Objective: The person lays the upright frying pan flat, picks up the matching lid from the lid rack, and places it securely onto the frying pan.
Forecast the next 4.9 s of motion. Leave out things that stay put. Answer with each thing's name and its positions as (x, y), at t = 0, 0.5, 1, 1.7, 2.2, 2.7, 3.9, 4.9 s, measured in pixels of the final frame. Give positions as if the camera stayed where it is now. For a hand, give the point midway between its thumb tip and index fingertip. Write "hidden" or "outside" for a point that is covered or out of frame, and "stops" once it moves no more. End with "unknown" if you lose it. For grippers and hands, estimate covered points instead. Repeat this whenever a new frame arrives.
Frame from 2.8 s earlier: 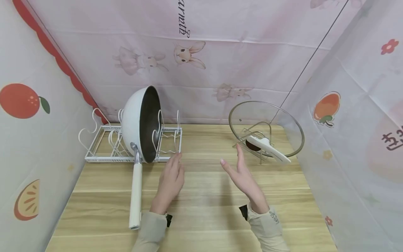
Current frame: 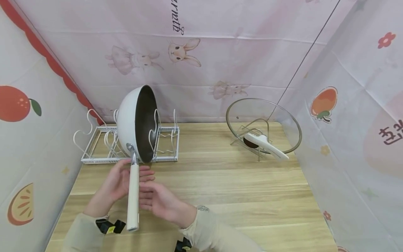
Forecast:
white frying pan with dark interior: (137, 125) (137, 125) (138, 125) (138, 125) (137, 125) (137, 123) (133, 116) (123, 101)
left hand: (138, 163) (137, 163) (144, 170) (140, 172) (140, 172) (139, 172) (138, 170) (136, 168)
right hand: (135, 186) (119, 195) (122, 196) (122, 197) (120, 198) (120, 198) (117, 202) (116, 208)

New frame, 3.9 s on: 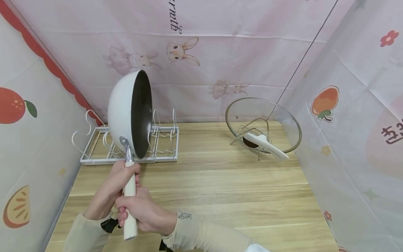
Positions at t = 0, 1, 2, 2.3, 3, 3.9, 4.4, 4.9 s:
white frying pan with dark interior: (131, 116) (121, 101) (120, 92) (121, 91) (126, 89) (131, 95) (132, 97) (133, 99)
left hand: (136, 170) (134, 169) (135, 167) (136, 166) (136, 165) (144, 162) stops
right hand: (115, 203) (114, 209) (112, 213) (111, 212) (111, 214) (114, 213) stops

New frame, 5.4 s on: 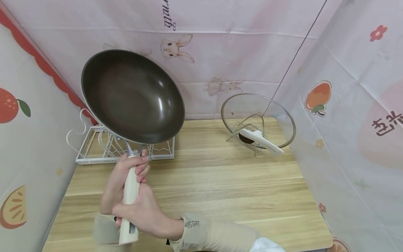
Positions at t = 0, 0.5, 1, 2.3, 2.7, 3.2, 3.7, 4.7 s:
white frying pan with dark interior: (133, 99) (129, 100) (127, 101) (130, 101) (133, 99) (129, 97) (134, 99) (146, 102)
left hand: (144, 159) (141, 157) (138, 156) (134, 152) (132, 149) (128, 148) (129, 149) (134, 152)
right hand: (115, 203) (115, 207) (110, 200) (114, 208) (137, 180) (179, 95) (186, 81) (193, 93)

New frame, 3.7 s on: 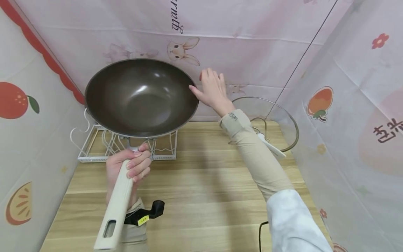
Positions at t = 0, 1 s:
white frying pan with dark interior: (142, 100) (153, 104)
right hand: (192, 84) (199, 95)

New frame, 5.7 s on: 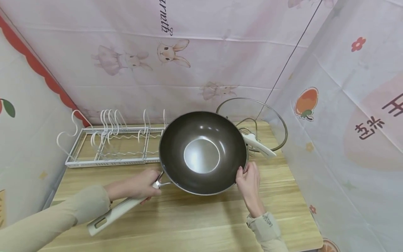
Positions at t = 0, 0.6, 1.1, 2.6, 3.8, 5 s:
white frying pan with dark interior: (203, 153) (203, 159) (202, 161) stops
left hand: (156, 190) (157, 193) (158, 194) (160, 190) (157, 186) (176, 162)
right hand: (239, 171) (237, 174) (234, 176) (230, 179) (231, 183) (238, 165)

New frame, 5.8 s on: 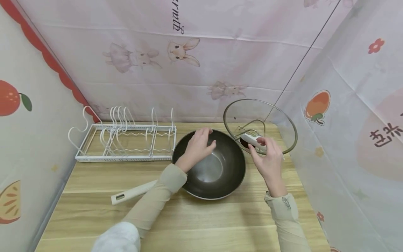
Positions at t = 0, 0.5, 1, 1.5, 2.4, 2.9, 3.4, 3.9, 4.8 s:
glass lid with white handle: (261, 128) (261, 128) (260, 128) (260, 128) (260, 128) (264, 124) (269, 119) (275, 115) (283, 111)
left hand: (211, 137) (227, 133) (236, 136) (240, 139) stops
right hand: (251, 143) (257, 142) (256, 145) (255, 146) (257, 145) (259, 146) (263, 142) (268, 139) (273, 140)

